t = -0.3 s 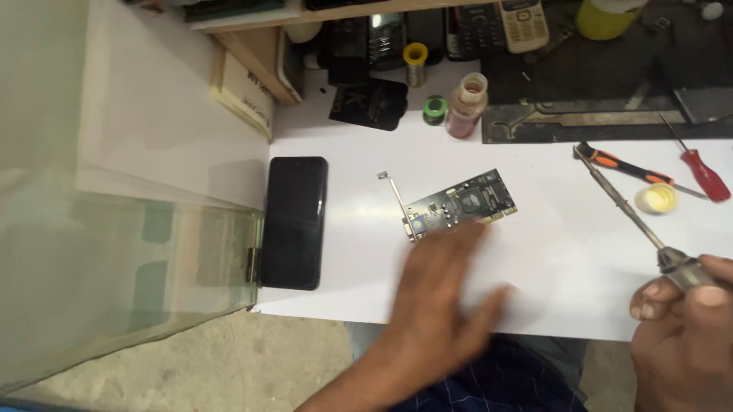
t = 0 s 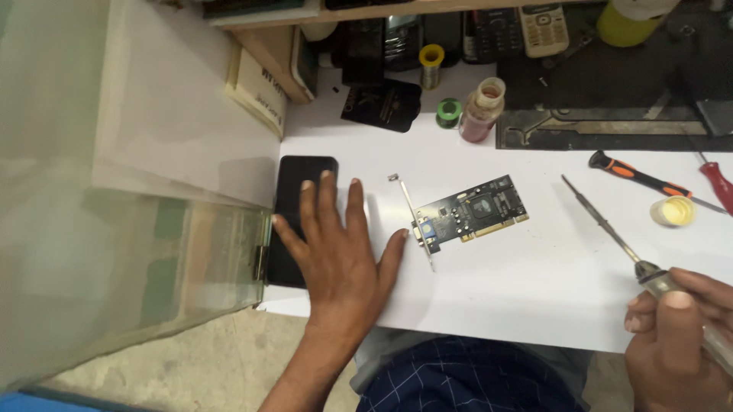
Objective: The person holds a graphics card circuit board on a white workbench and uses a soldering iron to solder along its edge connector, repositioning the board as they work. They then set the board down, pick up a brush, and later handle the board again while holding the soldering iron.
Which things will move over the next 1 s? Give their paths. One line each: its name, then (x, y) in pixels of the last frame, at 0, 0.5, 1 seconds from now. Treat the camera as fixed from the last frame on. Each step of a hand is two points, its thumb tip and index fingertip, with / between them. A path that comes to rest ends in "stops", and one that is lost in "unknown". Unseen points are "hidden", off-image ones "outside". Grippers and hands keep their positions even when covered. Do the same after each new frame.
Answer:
left hand: (401, 235)/(350, 188) (409, 225)/(355, 176) (485, 244)/(457, 190)

